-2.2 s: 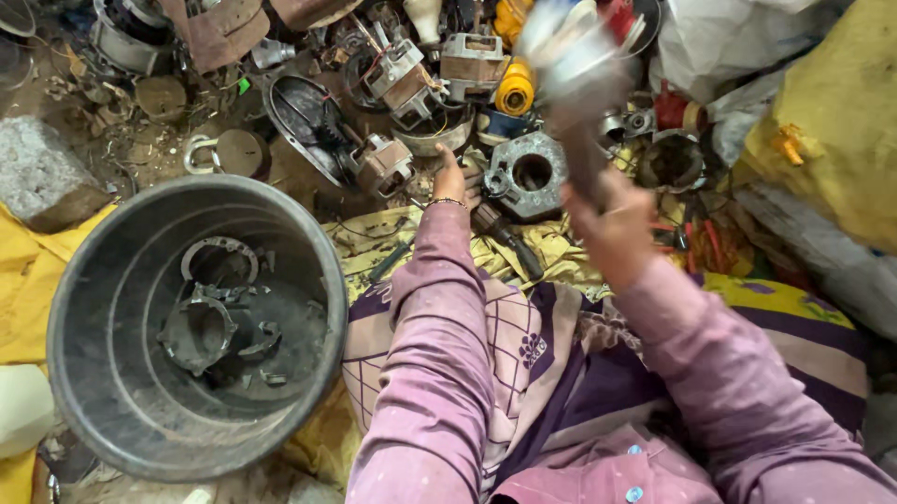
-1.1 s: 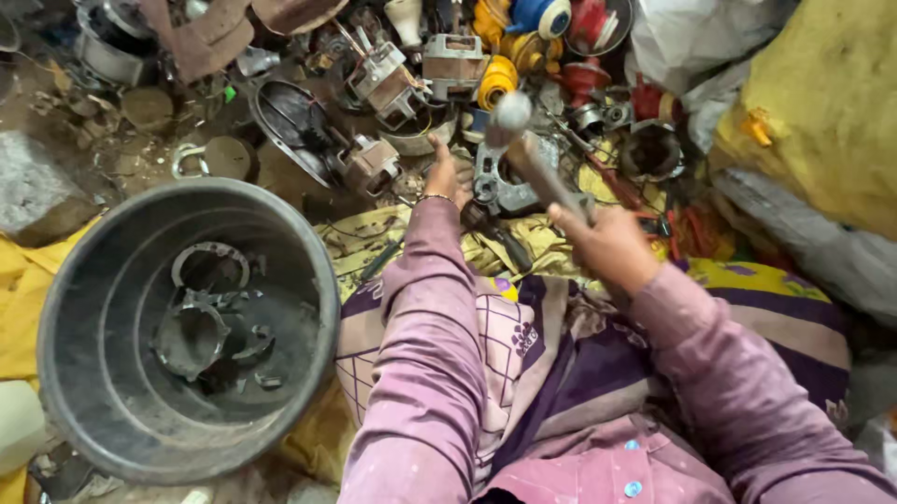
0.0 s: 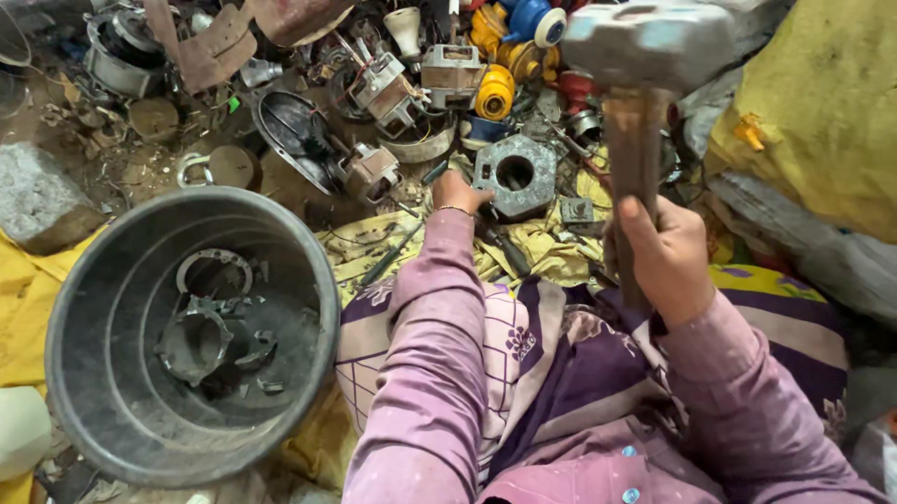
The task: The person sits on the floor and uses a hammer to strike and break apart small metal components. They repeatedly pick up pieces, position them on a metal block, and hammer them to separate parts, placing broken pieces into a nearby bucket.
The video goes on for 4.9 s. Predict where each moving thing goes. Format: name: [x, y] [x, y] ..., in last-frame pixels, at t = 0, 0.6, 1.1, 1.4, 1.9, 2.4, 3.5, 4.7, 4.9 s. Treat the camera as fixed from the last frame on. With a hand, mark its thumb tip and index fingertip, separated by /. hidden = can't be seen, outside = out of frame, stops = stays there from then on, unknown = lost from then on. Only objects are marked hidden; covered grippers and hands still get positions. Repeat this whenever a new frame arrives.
wooden-handled sledge hammer: [635, 133] [656, 155] [510, 201] [558, 133] [515, 206] [587, 122] [540, 208] [596, 223] [584, 225]
small round metal bearing component: [482, 195] [483, 183] [483, 183] [483, 183] [483, 183] [483, 183] [483, 183] [480, 188] [531, 204]
left hand: [492, 196]/[464, 189] [453, 145]/[456, 162] [426, 142]/[436, 160] [435, 143]/[462, 170] [432, 139]/[444, 161] [431, 144]/[466, 177] [430, 148]/[452, 173] [480, 192]/[469, 184] [520, 206]/[515, 199]
right hand: [627, 201]/[614, 230] [640, 220]/[618, 236] [521, 234]/[547, 249] [577, 191]/[582, 221] [521, 235]/[551, 258] [568, 187]/[576, 194] [550, 235]/[565, 255] [587, 244]/[594, 252] [593, 234]/[606, 224]

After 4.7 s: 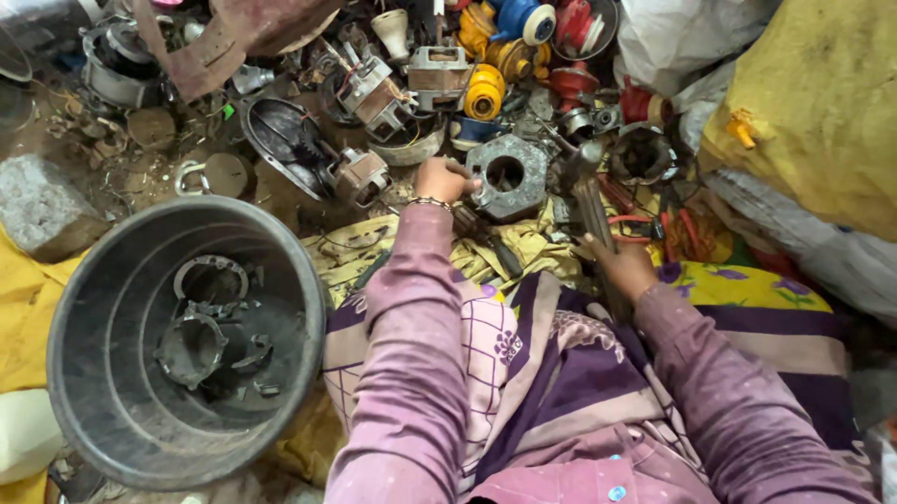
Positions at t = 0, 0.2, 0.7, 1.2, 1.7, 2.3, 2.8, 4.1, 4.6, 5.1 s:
small round metal bearing component: [474, 183] [520, 203] [583, 203] [578, 198] [586, 185] [591, 194] [588, 200] [543, 170] [537, 165] [578, 200]
curved metal casing fragment: hidden hidden hidden hidden [596, 236] [620, 236] [621, 240] hidden hidden hidden
left hand: [477, 185]/[466, 177] [514, 201]/[510, 194] [559, 235]/[544, 196] [575, 242]/[563, 210] [567, 198]/[570, 199] [583, 234]/[576, 195] [588, 239]/[569, 192] [544, 172]/[536, 177] [551, 160]/[555, 155] [568, 201]/[567, 203]
right hand: [585, 238]/[593, 245] [589, 230]/[604, 218] [593, 228]/[578, 240] [602, 221]/[585, 233] [621, 226]/[589, 228] [597, 232]/[592, 217] [595, 219]/[589, 224] [659, 182]/[624, 183] [563, 193]/[560, 155] [597, 207]/[585, 206]

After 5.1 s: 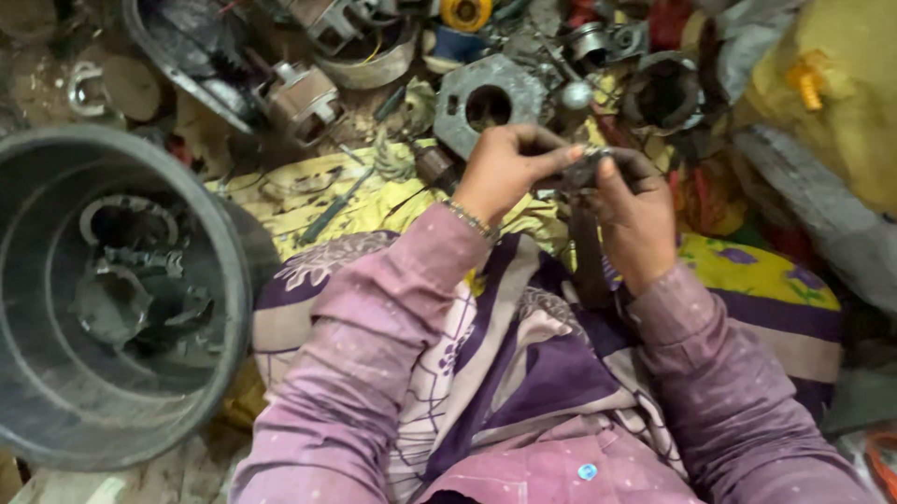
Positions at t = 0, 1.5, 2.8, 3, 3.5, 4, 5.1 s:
wooden-handled sledge hammer: [584, 210] [584, 210] [584, 210] [584, 210] [584, 210] [570, 175] [591, 143]
small round metal bearing component: [587, 164] [612, 143] [616, 148] [609, 150] [615, 143] [513, 124] [528, 117]
left hand: [573, 151]/[572, 151] [565, 172]/[561, 160] [594, 180]/[576, 144] [581, 177]/[572, 148] [583, 181]/[576, 150] [502, 138]/[498, 91] [429, 64]/[479, 75]
right hand: [611, 163]/[595, 158] [599, 158]/[594, 130] [593, 156]/[585, 143] [592, 159]/[589, 137] [618, 151]/[600, 129] [554, 186]/[553, 187] [570, 162]/[589, 177]

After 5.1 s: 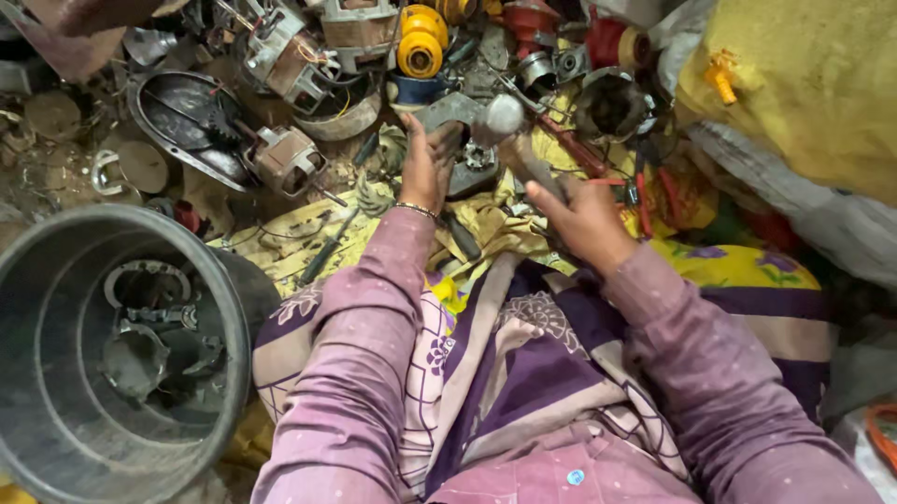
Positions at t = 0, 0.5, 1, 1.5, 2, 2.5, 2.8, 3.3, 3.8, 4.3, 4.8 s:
wooden-handled sledge hammer: [533, 168] [528, 162] [522, 160] [596, 122] [574, 119] [566, 129] [623, 120] [619, 114] [593, 131] [521, 181] [591, 137]
small round metal bearing component: [479, 155] [479, 155] [479, 155] [479, 155] [479, 155] [492, 173] [500, 183] [512, 199] [476, 162] stops
left hand: [402, 120]/[450, 122] [401, 121]/[455, 125] [393, 121]/[449, 128] [407, 121]/[459, 129] [405, 117]/[454, 124] [402, 114]/[453, 124] [506, 199]/[503, 192] [510, 227]/[508, 221] [464, 143]/[455, 150] [408, 119]/[436, 123] [412, 116]/[461, 130]
right hand: [528, 187]/[550, 198] [518, 179]/[553, 185] [519, 187]/[549, 181] [577, 173]/[582, 138] [567, 175]/[572, 165] [566, 154]/[572, 187] [608, 134]/[598, 152] [613, 136]/[596, 150] [584, 144]/[579, 156] [516, 194]/[544, 191] [552, 174]/[558, 173]

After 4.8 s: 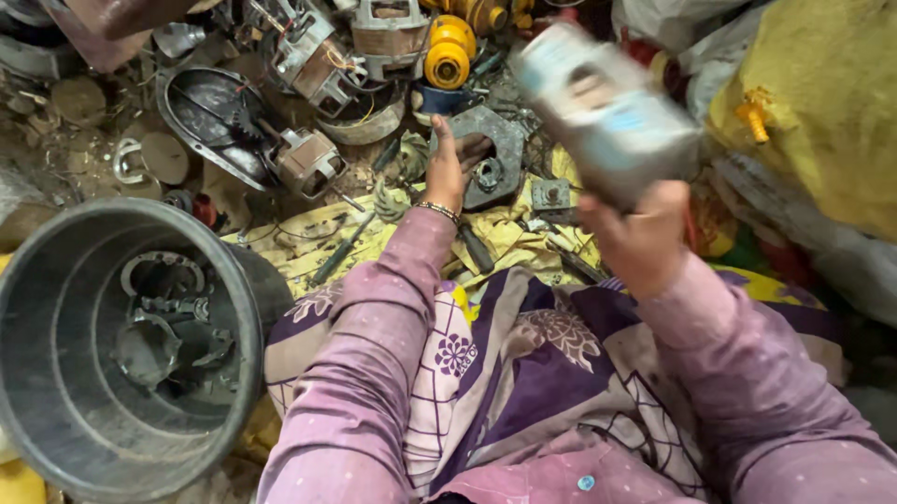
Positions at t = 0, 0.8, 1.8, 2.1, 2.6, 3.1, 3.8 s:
wooden-handled sledge hammer: [617, 154] [625, 153] [556, 174] [553, 170] [533, 192] [593, 177] [585, 189]
small round metal bearing component: [488, 174] [488, 174] [488, 174] [488, 174] [496, 180] [504, 187] [557, 188]
left hand: [432, 120]/[479, 135] [448, 120]/[484, 141] [424, 121]/[472, 141] [422, 117]/[475, 134] [421, 115]/[473, 132] [510, 180]/[488, 162] [532, 164]/[538, 176]
right hand: [575, 190]/[580, 188] [616, 171]/[603, 191] [540, 204]/[561, 196] [552, 189]/[572, 216] [531, 212]/[562, 232] [584, 208]/[615, 207] [562, 187]/[553, 174]

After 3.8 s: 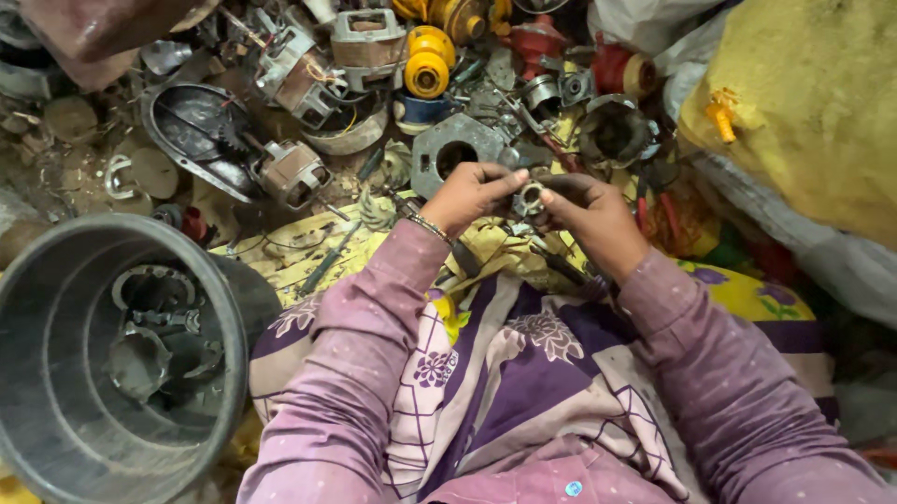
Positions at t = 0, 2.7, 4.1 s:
small round metal bearing component: [528, 199] [618, 110] [473, 282]
right hand: [546, 196]/[539, 183] [569, 157]/[559, 167] [509, 227]/[495, 234]

